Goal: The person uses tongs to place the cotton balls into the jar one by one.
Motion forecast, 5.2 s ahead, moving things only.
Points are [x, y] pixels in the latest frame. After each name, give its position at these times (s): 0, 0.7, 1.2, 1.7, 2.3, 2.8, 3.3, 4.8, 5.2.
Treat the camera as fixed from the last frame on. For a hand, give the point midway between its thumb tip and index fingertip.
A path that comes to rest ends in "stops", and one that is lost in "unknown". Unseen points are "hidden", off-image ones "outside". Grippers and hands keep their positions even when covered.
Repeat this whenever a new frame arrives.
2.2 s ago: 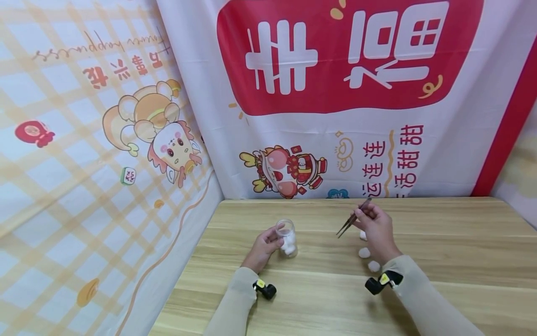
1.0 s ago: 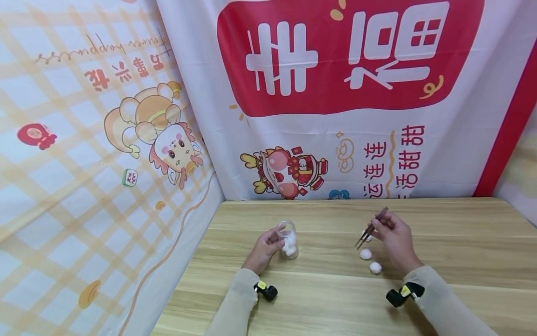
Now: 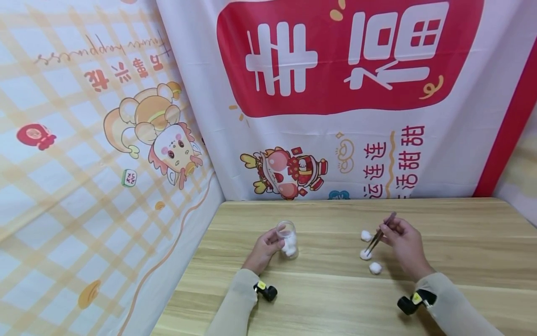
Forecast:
metal tweezers: [380, 233] [386, 240] [389, 243] [388, 243] [387, 244] [387, 243] [388, 240] [390, 218] [390, 215]
white cotton ball: [375, 268] [375, 268] [375, 268] [375, 269] [374, 271] [375, 271] [376, 268] [375, 247] [373, 243]
right hand: [376, 223] [382, 229] [384, 233] [383, 233] [384, 232] [384, 231] [386, 227] [386, 209] [386, 206]

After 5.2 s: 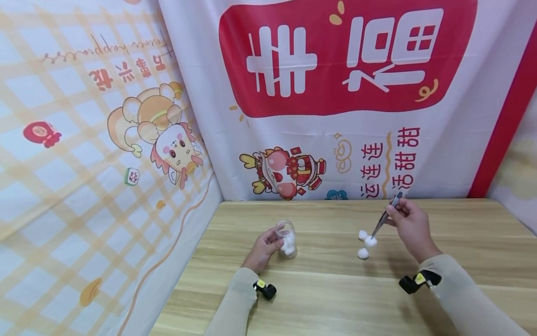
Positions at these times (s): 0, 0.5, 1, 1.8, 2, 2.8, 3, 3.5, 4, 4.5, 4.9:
metal tweezers: [387, 214] [385, 210] [379, 208] [367, 205] [365, 205] [356, 201] [354, 200] [351, 199] [345, 199] [347, 203] [351, 214]
white cotton ball: [370, 241] [368, 238] [359, 232] [348, 227] [345, 226] [336, 222] [333, 221] [330, 219] [326, 240] [346, 258] [346, 258]
right hand: [382, 205] [380, 203] [375, 198] [366, 196] [364, 195] [356, 191] [353, 191] [350, 189] [346, 189] [347, 194] [350, 203]

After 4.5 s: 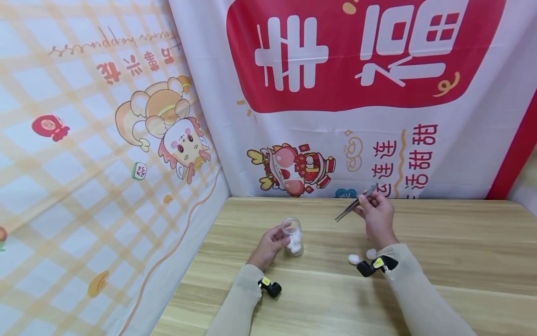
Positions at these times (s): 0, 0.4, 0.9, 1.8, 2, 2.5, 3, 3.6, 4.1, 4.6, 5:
metal tweezers: [357, 203] [360, 214] [363, 219] [367, 231] [368, 233] [367, 235] [365, 238] [363, 229] [359, 223] [355, 215] [349, 212]
white cotton ball: [353, 259] [353, 259] [353, 259] [353, 259] [353, 259] [353, 259] [353, 262] [349, 253] [343, 246] [337, 239] [331, 233]
right hand: [356, 193] [360, 202] [361, 208] [365, 221] [366, 223] [363, 225] [363, 226] [360, 219] [356, 214] [353, 206] [349, 201]

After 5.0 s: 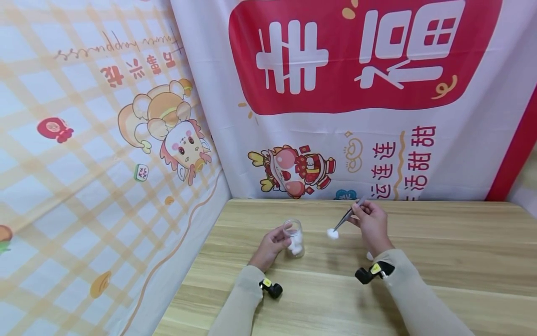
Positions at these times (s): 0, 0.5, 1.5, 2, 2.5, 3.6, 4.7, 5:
metal tweezers: [350, 213] [343, 207] [328, 197] [318, 199] [311, 203] [308, 208] [329, 212] [335, 211]
white cotton ball: [332, 233] [327, 225] [312, 215] [302, 217] [296, 220] hidden hidden hidden
right hand: [349, 202] [345, 195] [329, 185] [320, 188] [314, 191] [311, 197] [332, 202] [338, 202]

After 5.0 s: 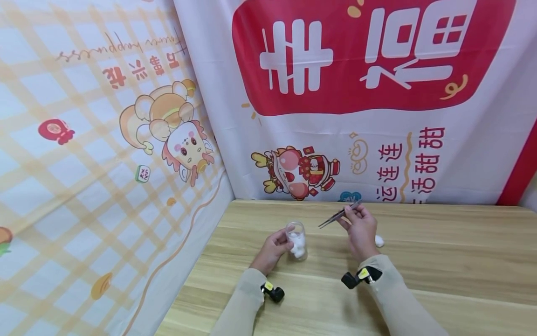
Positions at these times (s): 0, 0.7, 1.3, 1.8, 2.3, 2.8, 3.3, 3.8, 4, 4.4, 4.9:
metal tweezers: [339, 215] [352, 217] [359, 219] [363, 219] [378, 218] [386, 219] [392, 221] [395, 223] stops
right hand: [342, 205] [353, 206] [360, 207] [362, 208] [378, 207] [386, 210] [391, 211] [395, 213] stops

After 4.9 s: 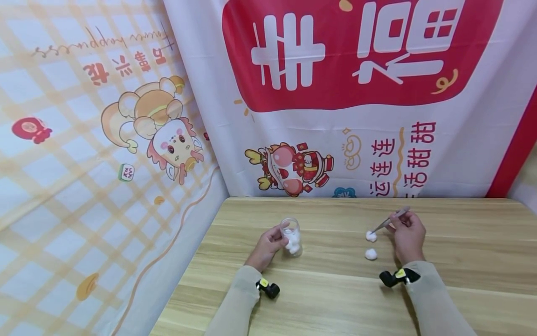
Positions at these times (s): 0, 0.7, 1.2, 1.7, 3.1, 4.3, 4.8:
metal tweezers: [390, 220] [393, 221] [394, 220] [384, 222] [393, 221] [388, 212] [379, 209]
white cotton ball: [371, 236] [372, 242] [372, 242] [371, 244] [374, 236] [368, 226] [361, 222]
right hand: [389, 212] [392, 212] [392, 208] [380, 212] [393, 214] [389, 204] [381, 200]

